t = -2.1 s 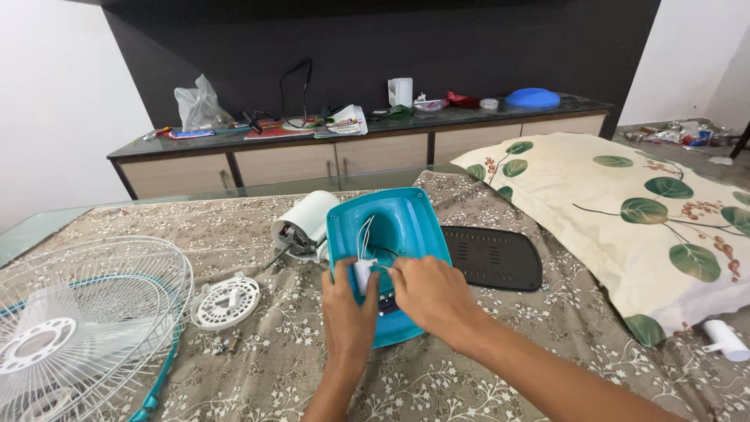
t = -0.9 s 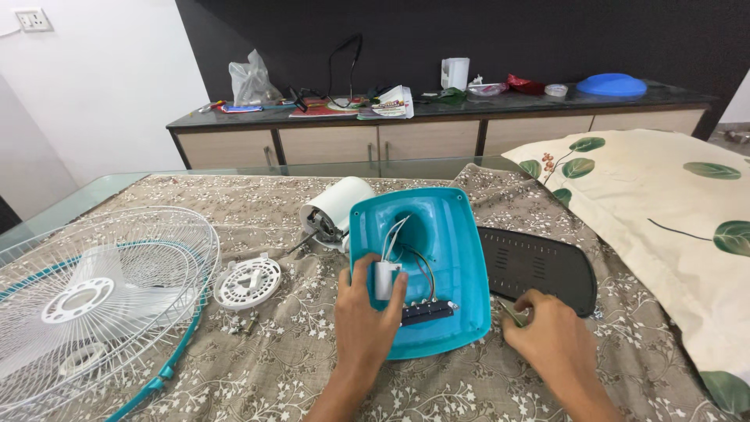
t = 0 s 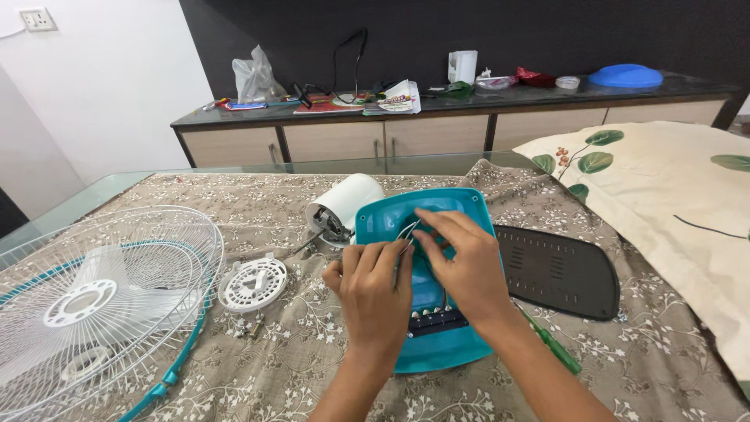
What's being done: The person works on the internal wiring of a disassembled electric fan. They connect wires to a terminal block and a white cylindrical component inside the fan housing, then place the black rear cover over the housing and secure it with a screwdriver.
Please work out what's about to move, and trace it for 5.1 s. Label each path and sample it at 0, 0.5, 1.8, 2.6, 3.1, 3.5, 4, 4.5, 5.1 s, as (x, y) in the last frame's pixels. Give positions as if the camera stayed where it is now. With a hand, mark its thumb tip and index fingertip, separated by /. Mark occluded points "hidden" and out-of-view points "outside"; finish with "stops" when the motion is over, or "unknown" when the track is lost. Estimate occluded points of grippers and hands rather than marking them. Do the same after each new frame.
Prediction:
thin white wires: (405, 233) (412, 252) (422, 263) stops
left hand: (411, 252)/(404, 243) (403, 271)/(417, 241) (425, 280)/(425, 264) (414, 268)/(412, 266) (422, 277)/(417, 272) (425, 282)/(421, 273) (419, 276)/(417, 268) stops
right hand: (418, 236)/(419, 212) (429, 268)/(430, 257) (434, 275)/(437, 265) (436, 277)/(445, 274) (437, 278)/(440, 270) (440, 278)/(442, 272) (440, 283)/(444, 269) (433, 273)/(435, 266) (432, 272)/(436, 264)

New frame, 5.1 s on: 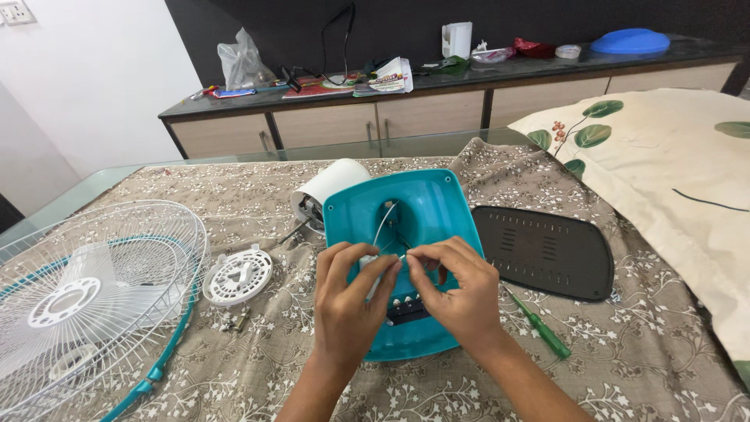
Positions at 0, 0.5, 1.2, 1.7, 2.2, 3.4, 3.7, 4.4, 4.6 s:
thin white wires: (401, 256) (397, 256) (396, 261) (398, 263) (388, 251) (381, 264) (378, 261) (379, 253) (379, 252)
left hand: (394, 267)/(389, 256) (396, 268)/(390, 254) (398, 267)/(389, 258) (400, 273)/(388, 254) (395, 264)/(396, 265) (384, 267)/(393, 271) (388, 265)/(397, 271) (388, 259)/(402, 260) (388, 259)/(403, 258)
right hand: (410, 260)/(413, 252) (407, 260)/(405, 254) (418, 280)/(407, 262) (413, 267)/(416, 259) (410, 258)/(416, 253) (403, 274)/(405, 265) (403, 274)/(405, 263) (407, 258)/(408, 256) (419, 264)/(423, 256)

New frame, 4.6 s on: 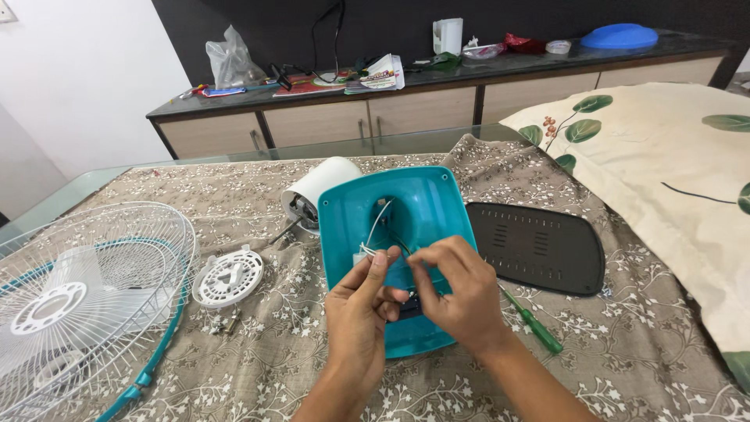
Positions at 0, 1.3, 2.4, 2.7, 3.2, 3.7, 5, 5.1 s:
right hand: (411, 261)/(414, 253) (399, 258)/(398, 251) (396, 259)/(398, 257) (399, 261)/(399, 250) (396, 262)/(396, 258) (395, 267)/(397, 252) (396, 260)/(402, 248) (397, 262)/(399, 255)

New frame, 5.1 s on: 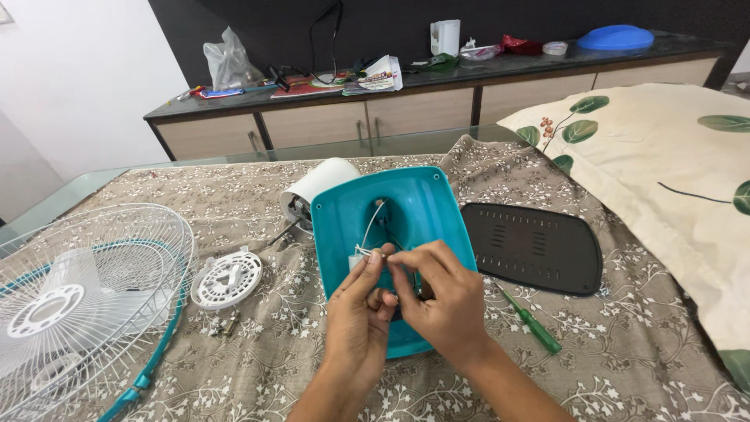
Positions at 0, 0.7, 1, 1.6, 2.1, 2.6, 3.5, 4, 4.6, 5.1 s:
left hand: (371, 256)/(387, 250) (377, 259)/(389, 257) (376, 259)/(391, 252) (375, 254)/(390, 256) (377, 260)/(390, 257) (375, 255)/(385, 248) (275, 252)/(292, 254) (283, 251)/(309, 269) (301, 258)/(316, 275) (300, 263)/(316, 280)
right hand: (393, 264)/(396, 257) (392, 260)/(396, 255) (391, 257)/(386, 258) (398, 261)/(398, 248) (393, 262)/(394, 254) (431, 244)/(429, 224) (527, 208)/(525, 201) (567, 249)/(591, 234) (590, 261)/(601, 241) (596, 274)/(611, 235)

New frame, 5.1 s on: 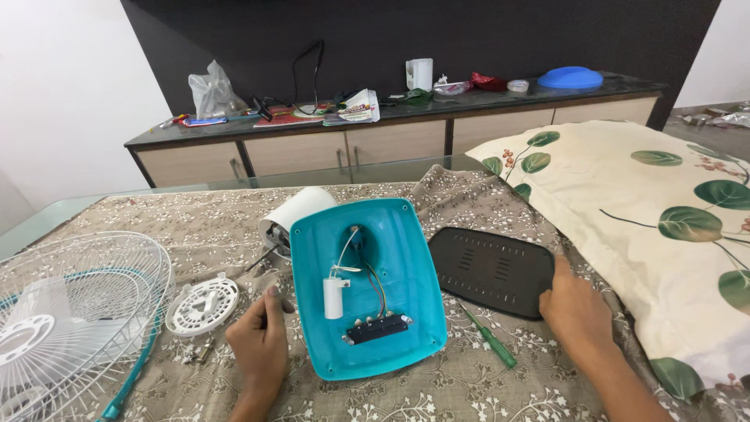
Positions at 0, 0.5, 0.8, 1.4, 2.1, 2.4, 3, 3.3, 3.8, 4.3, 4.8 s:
black vented cover: (492, 272) (492, 269) (494, 264) (480, 262) (501, 258) (499, 263) (508, 251) (508, 253) (502, 218) (372, 287) (368, 295)
left hand: (273, 290)/(289, 306) (269, 290)/(286, 304) (266, 288)/(285, 301) (279, 295)/(291, 309) (262, 291)/(273, 297) (240, 295)/(243, 277) (246, 296)/(257, 280) (245, 298)/(256, 281) (254, 291)/(264, 297) (312, 308)/(326, 284) (305, 299)/(320, 275)
right hand: (551, 294)/(562, 257) (543, 286)/(590, 248) (553, 272)/(605, 244) (529, 260)/(526, 261) (545, 256)/(549, 255) (532, 261)/(537, 252) (529, 267)/(550, 248) (529, 270)/(556, 247) (531, 278)/(549, 258) (411, 366)/(390, 351) (422, 332)/(453, 277)

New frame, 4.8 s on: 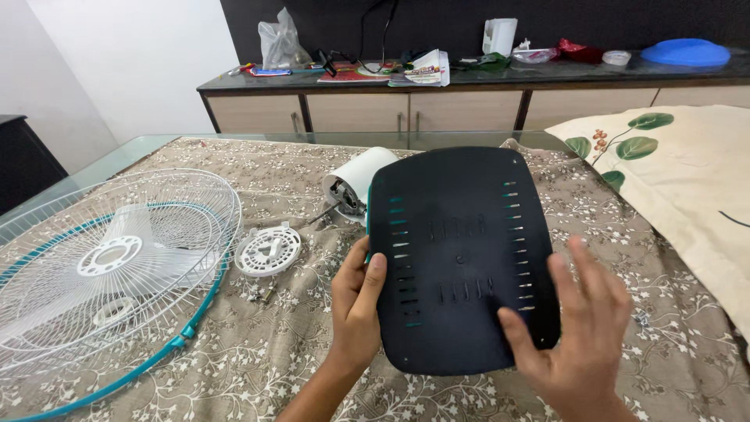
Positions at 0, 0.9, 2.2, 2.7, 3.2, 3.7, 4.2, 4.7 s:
black vented cover: (461, 259) (442, 256) (435, 258) stops
teal fan housing: (369, 211) (369, 211) (369, 211) (371, 196) (372, 181) (369, 187) (366, 191) (366, 192)
left hand: (379, 256)/(394, 235) (383, 257)/(359, 232) (367, 249)/(354, 238) (368, 245)/(357, 236) (374, 241)/(361, 230) (373, 239)/(359, 225) (372, 239)/(359, 221) (373, 236)/(381, 233)
right hand: (502, 309)/(552, 256) (501, 280)/(520, 237) (493, 281)/(512, 249) (493, 285)/(515, 242) (489, 284)/(513, 243) (489, 285)/(511, 245) (491, 285)/(510, 245) (490, 287)/(505, 250)

